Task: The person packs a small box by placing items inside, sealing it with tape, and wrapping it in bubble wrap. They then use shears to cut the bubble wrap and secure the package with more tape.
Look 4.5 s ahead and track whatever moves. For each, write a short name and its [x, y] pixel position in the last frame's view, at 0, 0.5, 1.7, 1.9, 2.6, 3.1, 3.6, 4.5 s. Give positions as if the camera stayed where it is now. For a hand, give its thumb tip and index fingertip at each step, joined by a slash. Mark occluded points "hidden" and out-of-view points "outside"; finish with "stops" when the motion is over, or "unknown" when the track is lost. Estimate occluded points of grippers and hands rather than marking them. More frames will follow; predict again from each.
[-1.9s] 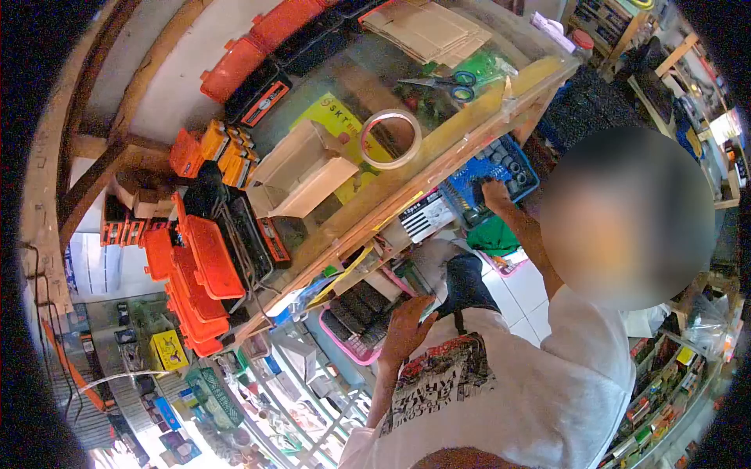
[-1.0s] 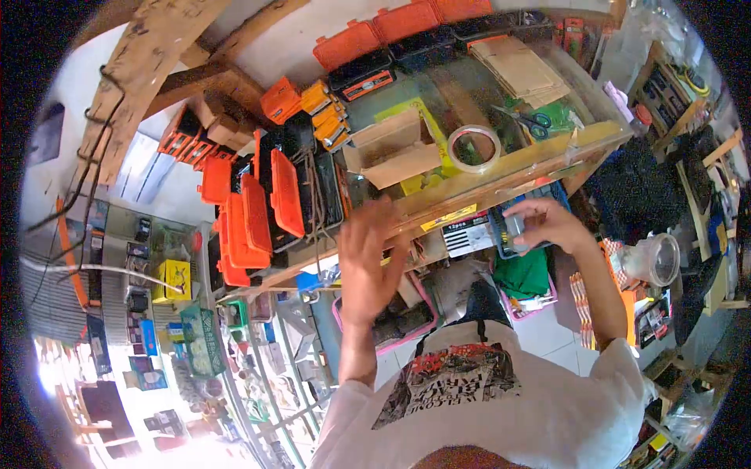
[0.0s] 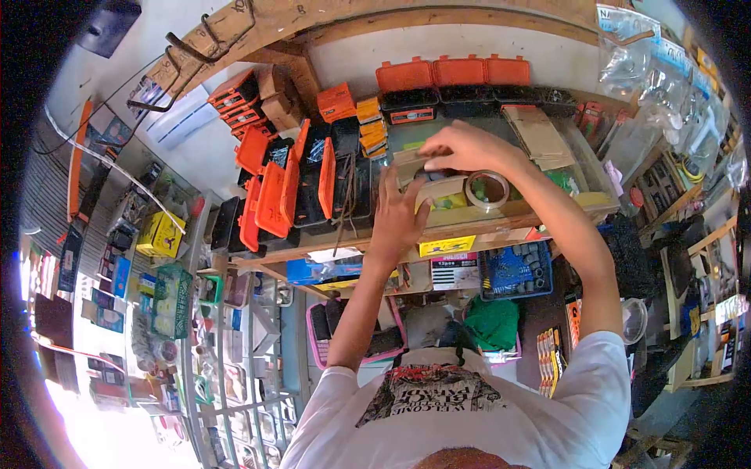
left hand: [427, 202]/[421, 176] [420, 187]/[397, 161] [423, 185]/[423, 177] [420, 184]/[424, 179] [421, 188]/[417, 176] [432, 157]/[423, 157] [432, 156]/[421, 154] [450, 180]/[439, 148]
right hand: [432, 167]/[421, 150] [458, 178]/[461, 163] [454, 183]/[445, 174] [453, 182]/[446, 175] [443, 158]/[446, 154] [442, 156]/[443, 155] [440, 154]/[443, 154] [461, 158]/[464, 178]

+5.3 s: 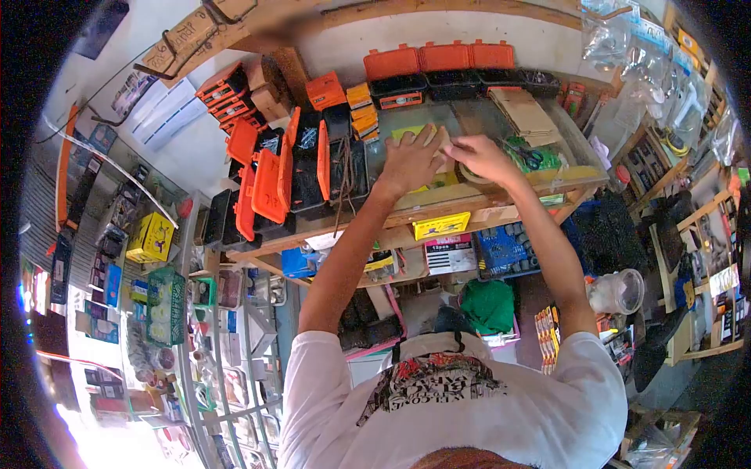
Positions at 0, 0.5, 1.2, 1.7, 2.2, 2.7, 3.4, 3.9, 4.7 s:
roll of clear tape: [478, 168] [478, 168] [478, 168] [486, 162] [476, 207] [451, 225] [411, 244] [461, 293] [488, 349]
left hand: [444, 161]/[439, 130] [440, 161]/[439, 130] [445, 162]/[439, 130] [448, 159]/[436, 126] [434, 215]/[447, 198] [396, 222]/[403, 198] [374, 251]/[373, 243] [420, 282]/[413, 284] [472, 333]/[466, 335]
right hand: [447, 149]/[450, 150] [442, 147]/[451, 144] [473, 153]/[474, 135] [497, 183]/[492, 175] [491, 246]/[487, 231] [457, 268]/[445, 247] [410, 299]/[405, 269] [466, 329]/[465, 316] [531, 291]/[516, 284]

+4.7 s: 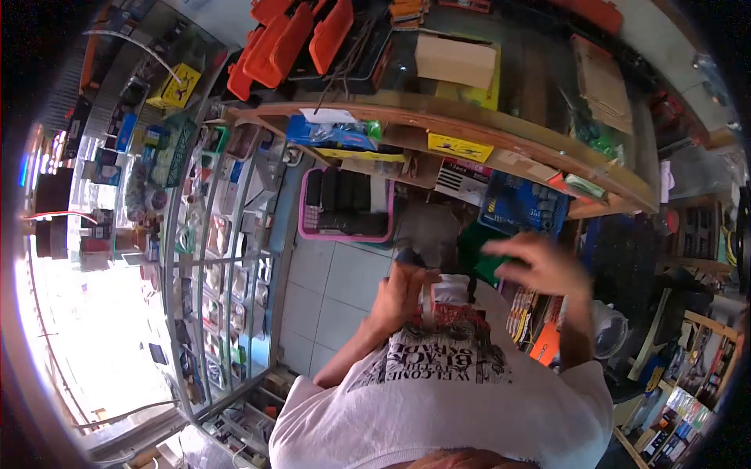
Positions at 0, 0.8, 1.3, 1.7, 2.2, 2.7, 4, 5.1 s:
roll of clear tape: [427, 300] [410, 265] [432, 192] [464, 160] [514, 168] [532, 173] [520, 173] [550, 111]
scissors with black and blue handles: [580, 120] [575, 111] [574, 111] [579, 132] [570, 154] [576, 150] [598, 132] hidden
left hand: [419, 274]/[413, 273] [414, 290]/[404, 233] [437, 231]/[430, 142] [469, 193]/[483, 100] [514, 212]/[564, 116] [524, 213]/[578, 123] [508, 153]/[467, 84] [516, 141]/[490, 75]
right hand: [501, 269]/[490, 252] [584, 120]/[588, 107] [589, 128]/[585, 98] [592, 171]/[585, 124] [592, 190]/[576, 150] [596, 184]/[585, 149] [522, 225]/[537, 203] [564, 145]/[564, 134]

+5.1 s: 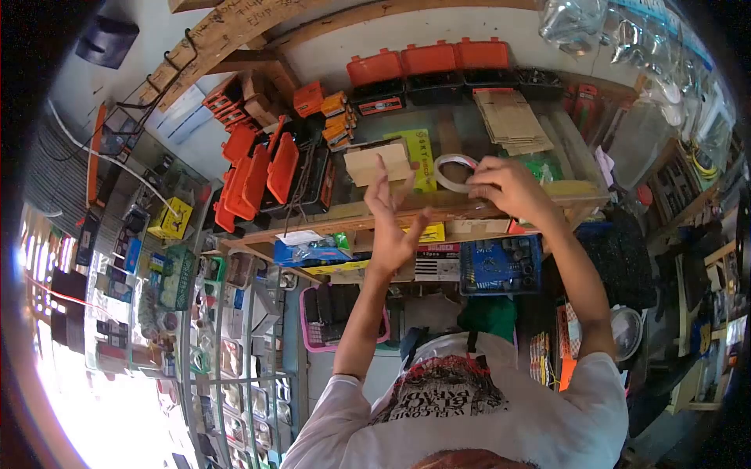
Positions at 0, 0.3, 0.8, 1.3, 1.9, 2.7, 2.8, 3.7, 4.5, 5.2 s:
cut strip of clear tape: hidden hidden hidden [407, 197] [429, 136] [401, 141] [399, 139] [391, 142] [390, 152] [392, 151]
left hand: [428, 210]/[385, 170] [431, 221]/[395, 180] [383, 228]/[383, 205] [373, 221]/[402, 195] [396, 157]/[383, 128] [386, 163]/[384, 144] [387, 164]/[386, 145] [385, 167]/[387, 154] [386, 164]/[385, 149] [386, 165]/[382, 142]
right hand: [477, 194]/[473, 184] [477, 184]/[471, 175] [475, 183]/[466, 168] [424, 200]/[417, 173] [447, 141]/[448, 134] [414, 131]/[416, 120] [413, 129]/[415, 117] [408, 134]/[404, 121] [443, 122]/[409, 133] [448, 120]/[412, 135]

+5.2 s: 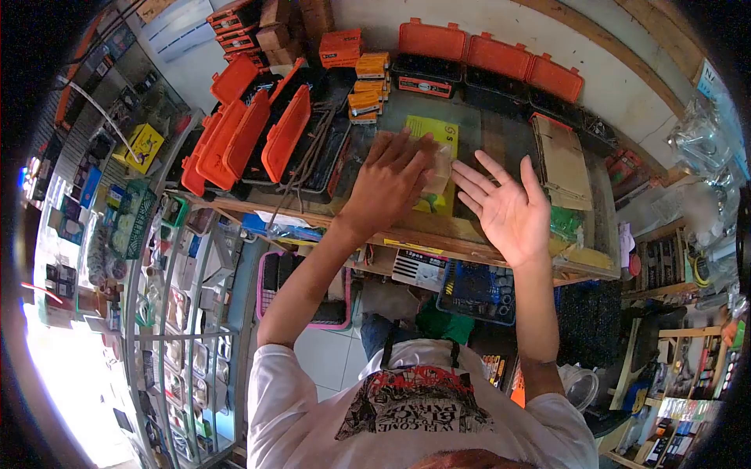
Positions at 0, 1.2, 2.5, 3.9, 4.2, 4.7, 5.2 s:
right hand: [529, 158]/[474, 152] [495, 161]/[479, 139] [466, 162]/[480, 158] [449, 150]/[454, 164] [449, 152]/[453, 167] [446, 189]/[449, 170] [458, 202]/[458, 155]

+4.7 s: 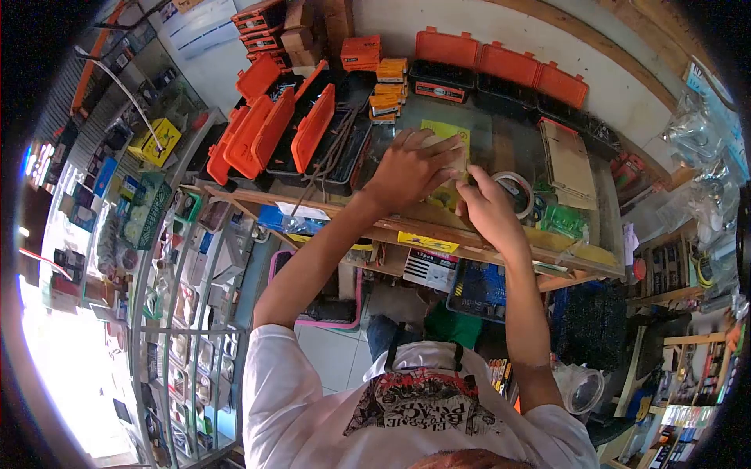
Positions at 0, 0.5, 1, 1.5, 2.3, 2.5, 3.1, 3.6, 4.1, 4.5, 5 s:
small brown cardboard box: [433, 161] [439, 159] [441, 157] [440, 157] [447, 162] [451, 169] [443, 167] [456, 177] [483, 204] stops
roll of clear tape: [510, 195] [510, 195] [510, 195] [510, 195] [510, 195] [510, 195] [510, 195] [506, 215] [541, 306] [525, 320] [498, 332]
left hand: [451, 174]/[457, 149] [454, 174]/[459, 140] [454, 174]/[458, 140] [451, 172]/[456, 139] [452, 169]/[462, 147] [454, 177]/[466, 147] [418, 184]/[423, 148] [442, 184]/[440, 153] [507, 326]/[519, 274] [495, 325]/[494, 318] [474, 320]/[476, 321]
right hand: [461, 184]/[463, 167] [471, 196]/[471, 153] [485, 189]/[468, 149] [483, 197]/[471, 155] [474, 187]/[463, 171] [481, 190]/[476, 158] [474, 182]/[473, 143] [505, 238]/[507, 227] [532, 352]/[546, 342] [511, 359]/[520, 351] [485, 362]/[498, 355]

